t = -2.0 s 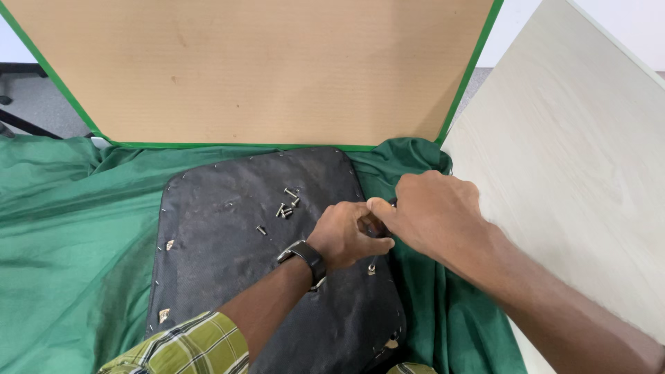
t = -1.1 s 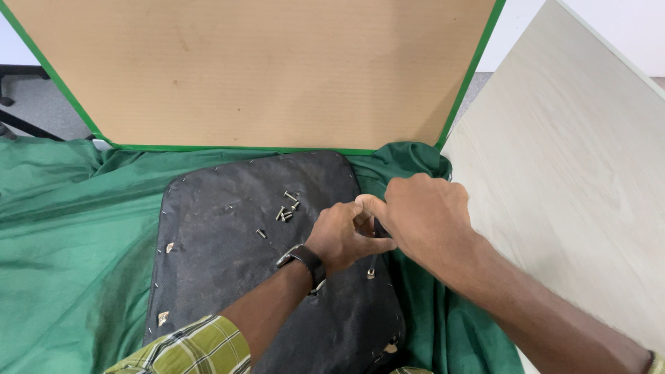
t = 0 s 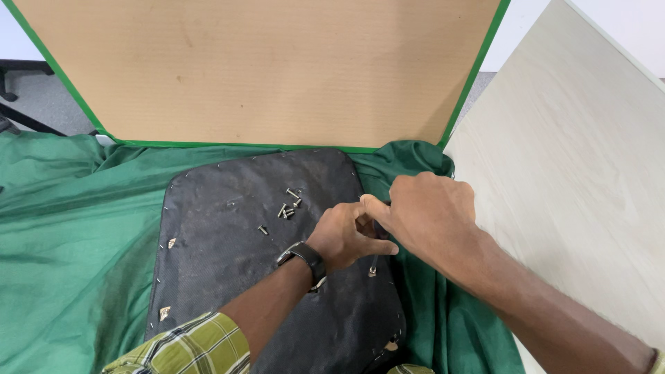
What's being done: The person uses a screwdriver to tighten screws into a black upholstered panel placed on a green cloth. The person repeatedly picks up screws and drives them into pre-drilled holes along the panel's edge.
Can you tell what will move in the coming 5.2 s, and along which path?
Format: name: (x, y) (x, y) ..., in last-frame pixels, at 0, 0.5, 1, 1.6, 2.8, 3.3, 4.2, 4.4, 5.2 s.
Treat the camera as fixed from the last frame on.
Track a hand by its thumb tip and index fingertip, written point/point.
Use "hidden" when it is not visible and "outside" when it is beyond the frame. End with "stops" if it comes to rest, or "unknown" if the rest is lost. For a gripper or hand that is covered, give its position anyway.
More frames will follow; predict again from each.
black-handled screwdriver: (380, 231) (378, 225) (384, 234) (381, 237) (378, 233) (378, 236) (369, 236) (367, 235) (376, 228)
left hand: (392, 252)/(376, 236) (380, 247)/(375, 238) (362, 264)/(369, 244) (370, 272)/(357, 271) (373, 271)/(364, 264) (372, 270)/(364, 269) (375, 265)/(366, 260) (375, 270)/(373, 263) (375, 244)/(364, 238)
right hand: (367, 205)/(412, 224) (386, 226)/(376, 201) (368, 217)/(409, 211) (365, 216)/(413, 217) (388, 232)/(385, 206) (389, 235)/(375, 208) (381, 236)/(362, 211) (378, 237)/(367, 223) (378, 222)/(370, 200)

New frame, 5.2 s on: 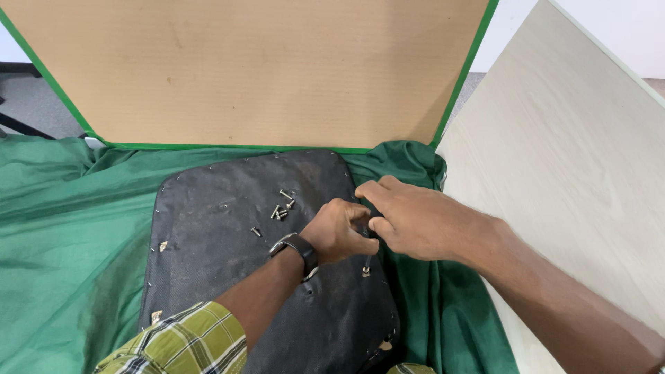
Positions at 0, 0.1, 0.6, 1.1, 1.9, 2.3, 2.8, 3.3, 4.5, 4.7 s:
left hand: (372, 244)/(361, 238) (370, 246)/(365, 238) (383, 245)/(365, 234) (374, 243)/(363, 238) (387, 256)/(370, 241) (372, 244)/(361, 241) (387, 249)/(368, 226) (381, 237)/(374, 226) (373, 243)/(374, 231) (387, 247)/(367, 224)
right hand: (374, 222)/(366, 200) (383, 225)/(380, 218) (367, 213)/(408, 207) (372, 230)/(377, 208) (355, 224)/(412, 233) (373, 228)/(383, 211) (369, 214)/(402, 209) (371, 208)/(367, 185) (377, 211)/(369, 199) (370, 213)/(389, 207)

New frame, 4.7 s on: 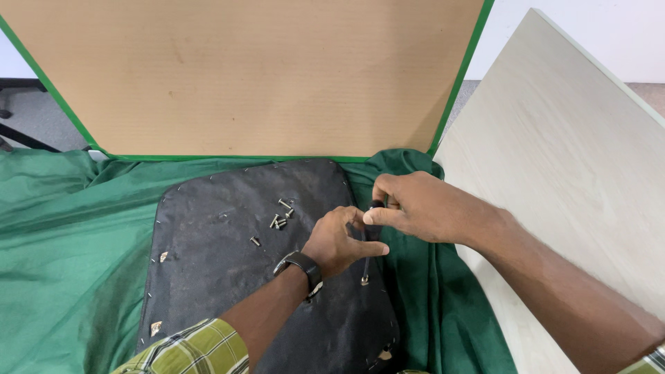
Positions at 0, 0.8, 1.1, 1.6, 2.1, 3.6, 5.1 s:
left hand: (384, 251)/(365, 229) (380, 251)/(365, 231) (379, 252)/(369, 228) (371, 251)/(366, 238) (385, 256)/(371, 243) (371, 253)/(368, 243) (388, 258)/(366, 247)
right hand: (367, 218)/(386, 211) (366, 228)/(390, 214) (374, 221)/(370, 203) (370, 229)/(357, 202) (358, 230)/(411, 229) (379, 228)/(371, 215) (367, 222)/(398, 225)

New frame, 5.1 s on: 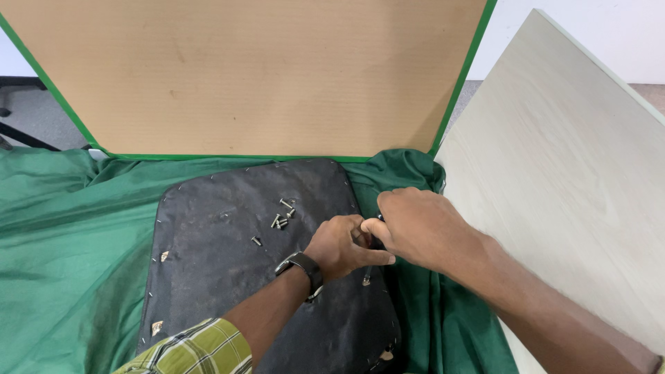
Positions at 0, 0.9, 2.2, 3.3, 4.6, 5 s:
black-handled screwdriver: (376, 241) (372, 240) (371, 246) (365, 245) (371, 250) (359, 246)
left hand: (388, 262)/(366, 250) (372, 257)/(366, 252) (378, 260)/(377, 249) (384, 261)/(368, 247) (376, 267)/(363, 248) (376, 259)/(365, 250)
right hand: (367, 225)/(398, 229) (382, 239)/(381, 232) (365, 231)/(389, 223) (373, 231)/(394, 250) (381, 255)/(387, 233) (377, 256)/(383, 254)

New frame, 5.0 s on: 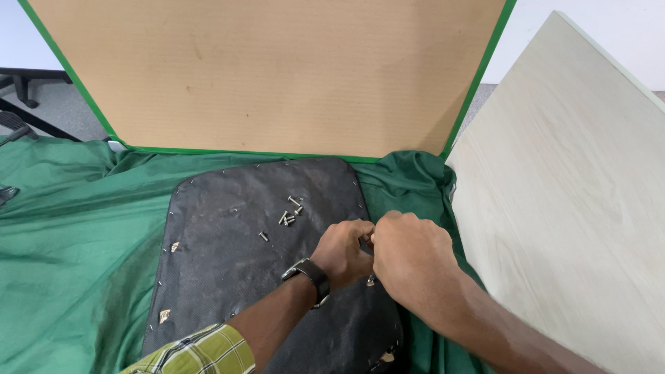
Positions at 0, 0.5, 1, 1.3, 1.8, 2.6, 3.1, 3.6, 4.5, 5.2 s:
black-handled screwdriver: (371, 246) (370, 246) (382, 241) (378, 244) (375, 253) (387, 238) (384, 248) (375, 256) (390, 246) (382, 253)
left hand: (387, 260)/(376, 251) (388, 268)/(378, 248) (387, 264)/(377, 251) (384, 263)/(379, 247) (382, 266)/(375, 250) (391, 259)/(383, 253) (379, 256)/(382, 247) (381, 262)/(374, 255) (393, 261)/(386, 263) (401, 269)/(386, 256)
right hand: (388, 257)/(395, 255) (380, 242)/(397, 252) (381, 253)/(384, 237) (377, 245)/(392, 230) (374, 232)/(399, 229) (372, 244)/(373, 232) (380, 245)/(404, 230) (373, 231)/(400, 233) (399, 254)/(392, 241) (384, 239)/(410, 250)

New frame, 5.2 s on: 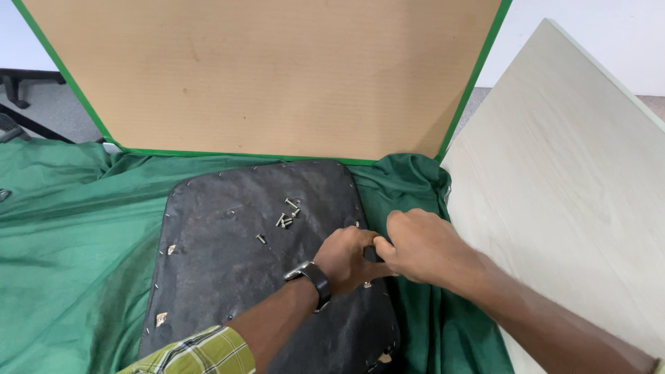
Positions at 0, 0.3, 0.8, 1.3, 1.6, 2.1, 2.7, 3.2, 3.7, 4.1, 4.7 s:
black-handled screwdriver: (378, 255) (379, 256) (379, 248) (379, 260) (378, 259) (366, 262) (370, 262) (387, 260) (367, 237) (349, 266) (329, 224)
left hand: (397, 270)/(382, 258) (395, 266)/(385, 259) (380, 266)/(374, 264) (375, 280)/(381, 262) (385, 278)/(379, 269) (384, 279)/(376, 267) (386, 281)/(389, 263) (366, 294)/(372, 275) (351, 297)/(362, 285) (324, 277)/(328, 265) (293, 227)/(287, 218)
right hand: (380, 241)/(406, 252) (387, 230)/(404, 252) (385, 265)/(381, 252) (393, 271)/(400, 261) (394, 268)/(410, 264) (385, 266)/(395, 269) (385, 261)/(400, 276) (401, 264)/(420, 274) (374, 253)/(391, 253) (351, 298)/(368, 286) (324, 230)/(338, 248)

